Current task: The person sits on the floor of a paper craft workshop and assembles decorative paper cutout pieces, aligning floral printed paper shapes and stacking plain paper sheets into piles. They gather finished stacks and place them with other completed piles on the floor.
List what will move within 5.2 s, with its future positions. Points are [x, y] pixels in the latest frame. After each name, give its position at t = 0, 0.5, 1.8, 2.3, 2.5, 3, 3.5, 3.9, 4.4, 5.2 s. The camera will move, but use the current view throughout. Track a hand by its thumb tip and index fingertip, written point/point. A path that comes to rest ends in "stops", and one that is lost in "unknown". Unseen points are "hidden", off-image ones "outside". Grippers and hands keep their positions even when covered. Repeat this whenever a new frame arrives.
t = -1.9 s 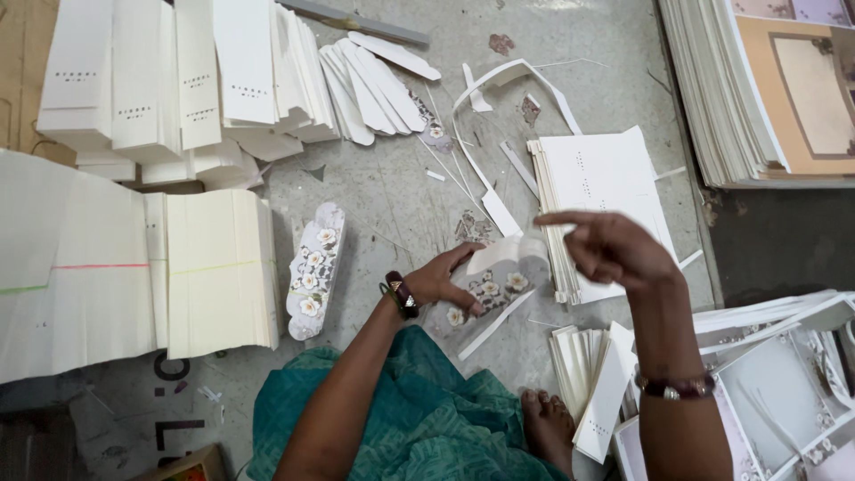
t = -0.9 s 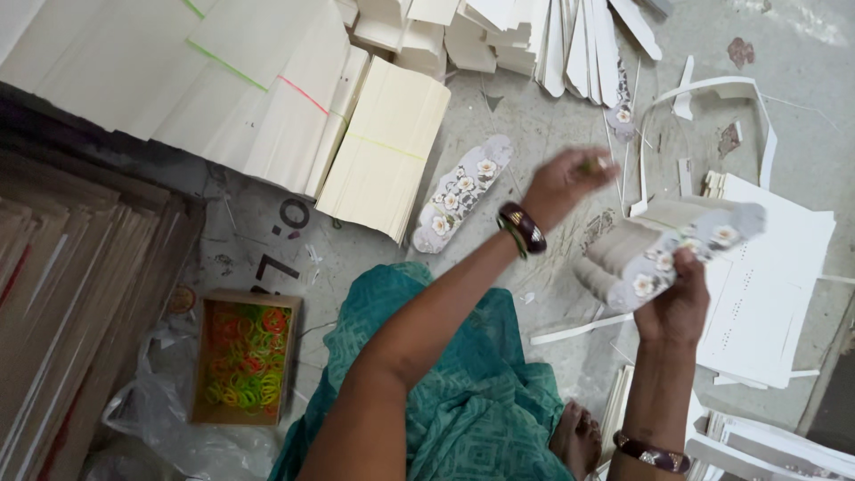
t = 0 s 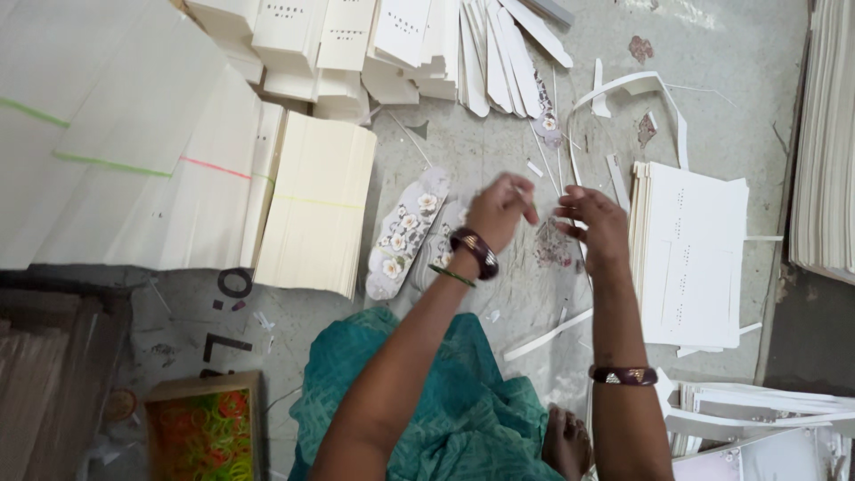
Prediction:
stack of floral paper cutouts: [505, 56] [505, 56] [489, 44] [517, 38] [506, 39] [542, 188] [519, 189] [504, 187] [561, 245] [536, 345]
thin bunch of floral cutouts: [546, 111] [546, 111] [546, 111] [546, 111] [546, 111] [546, 111] [546, 111] [535, 101] [582, 232] hidden
left hand: [526, 196]/[532, 192] [534, 290]/[525, 296] [557, 282]/[548, 268] [563, 286]/[556, 278] [562, 279]/[555, 272] [549, 210]/[509, 176] [524, 190]/[515, 166] [502, 184]/[493, 158] [543, 228]/[539, 208] [511, 337]/[525, 303]
right hand: [575, 193]/[565, 192] [543, 72]/[559, 47] [452, 78]/[514, 45] [514, 67]/[543, 29] [509, 70]/[540, 23] [536, 210]/[552, 194] [541, 116]/[549, 126] [509, 104]/[546, 90] [571, 253]/[589, 231] [520, 348]/[541, 314]

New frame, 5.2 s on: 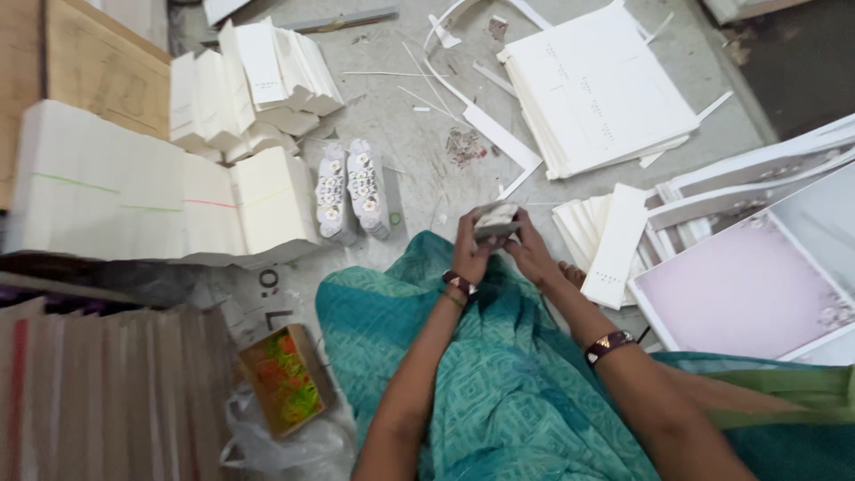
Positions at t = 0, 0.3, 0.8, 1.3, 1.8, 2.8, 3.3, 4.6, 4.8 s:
stack of floral paper cutouts: [496, 223] [488, 222] [483, 222] [474, 212] [417, 171] stops
long bent white paper strip: [438, 33] [438, 33] [438, 33] [438, 33] [438, 33] outside outside [456, 258] [456, 188]
left hand: [493, 236]/[483, 203] [483, 239]/[468, 193] [484, 231]/[473, 204] [473, 224]/[456, 195] [423, 178]/[405, 167] [462, 178]/[456, 156] [479, 181]/[479, 161] [529, 315]/[558, 295] [542, 335]/[568, 324]
right hand: [495, 236]/[495, 201] [481, 240]/[489, 191] [484, 238]/[493, 186] [496, 222]/[502, 177] [496, 171]/[511, 144] [540, 243]/[545, 233] [543, 273]/[543, 255] [504, 307]/[492, 276] [573, 276]/[565, 252]

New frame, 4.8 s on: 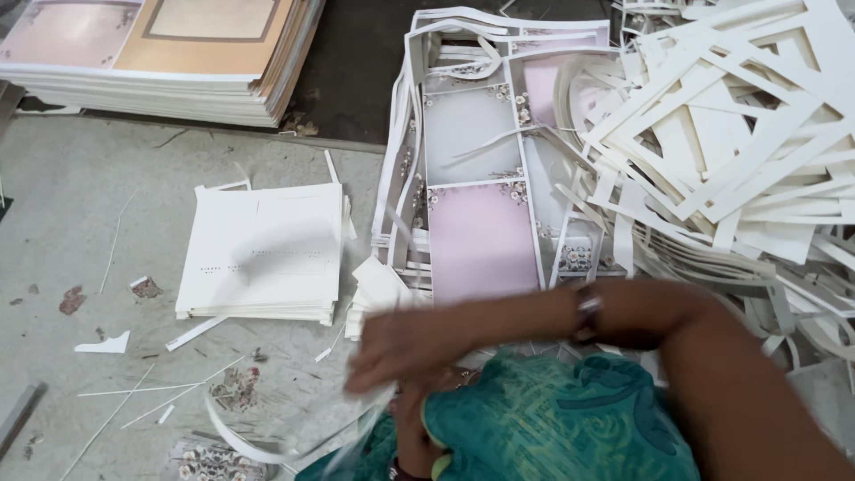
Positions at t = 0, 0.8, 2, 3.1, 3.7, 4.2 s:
stack of narrow white printed cards: [381, 294] [381, 294] [406, 319] [405, 328] [361, 363] [359, 355]
left hand: [437, 410]/[438, 380] [408, 399]/[409, 386] [434, 358]/[417, 353] [396, 338]/[411, 333] [313, 443]/[298, 433] [333, 396]/[322, 389]
right hand: [390, 375]/[364, 372] [407, 392]/[388, 373] [432, 322]/[436, 297] [423, 339]/[425, 303] [385, 377]/[359, 356] [394, 343]/[360, 302]

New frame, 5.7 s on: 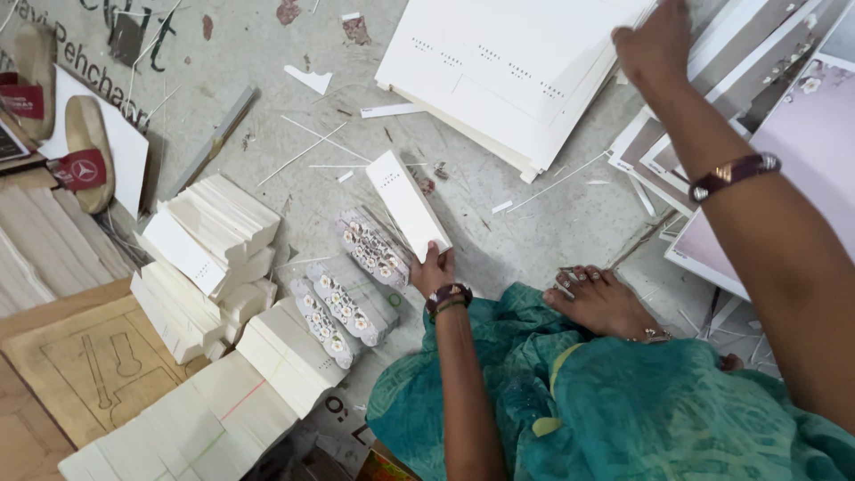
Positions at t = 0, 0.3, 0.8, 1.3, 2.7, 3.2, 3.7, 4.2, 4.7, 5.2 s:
stack of large white die-cut sheets: [508, 60] [513, 64] [519, 41] [548, 71] [580, 72] [565, 61] [562, 45] [563, 46] [570, 52] [559, 50]
left hand: [430, 241]/[425, 239] [470, 246]/[456, 238] [509, 122]/[513, 132] [521, 163]/[539, 159] [467, 176]/[451, 159] [468, 149]/[415, 98] [459, 150]/[433, 114] [458, 129]/[375, 100] [467, 130]/[390, 99] [448, 136]/[432, 120]
right hand: [604, 35]/outside [570, 100]/[586, 100] [558, 92]/[556, 106] [587, 100]/[592, 82] [723, 52]/[714, 13] [666, 24]/outside [667, 18]/outside outside outside outside

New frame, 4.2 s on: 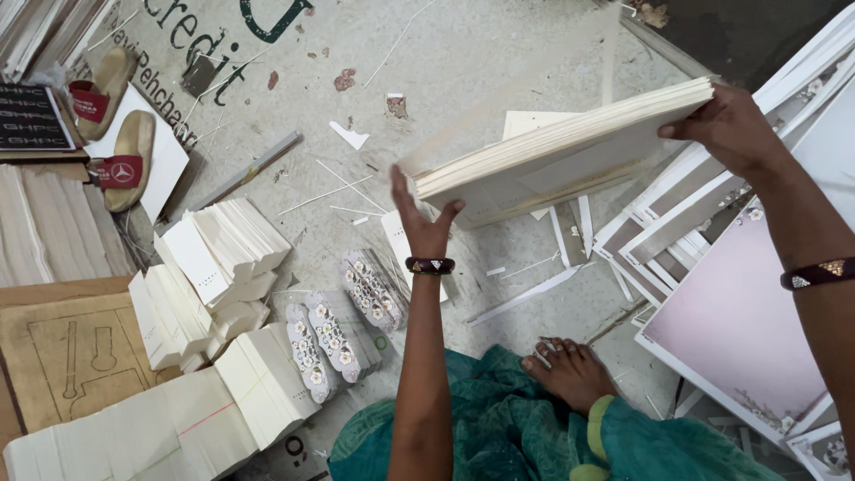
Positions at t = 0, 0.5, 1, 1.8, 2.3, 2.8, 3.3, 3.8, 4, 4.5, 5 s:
stack of large white die-cut sheets: [561, 154] [566, 160] [554, 155] [567, 249] [569, 263] [591, 277] [620, 271] [609, 264] [606, 265] [612, 251] [608, 285]
bundle of double-width white printed cards: hidden hidden hidden hidden hidden hidden hidden [543, 303] [539, 303] [553, 320] [582, 222]
left hand: [468, 203]/[401, 167] [475, 205]/[415, 168] [458, 207]/[446, 192] [484, 267]/[482, 256] [492, 299]/[488, 272] [510, 330]/[523, 297] [534, 336]/[548, 295] [490, 278]/[514, 266] [487, 265]/[494, 255] [487, 224]/[482, 226] [482, 218]/[456, 211]
right hand: [666, 131]/[661, 98] [666, 136]/[660, 103] [649, 136]/[648, 105] [632, 198]/[631, 181] [505, 244]/[516, 218] [522, 249]/[550, 248] [521, 192]/[538, 192] [534, 302]/[532, 269] [533, 302]/[528, 272] [573, 341]/[561, 321] [622, 232]/[629, 191]

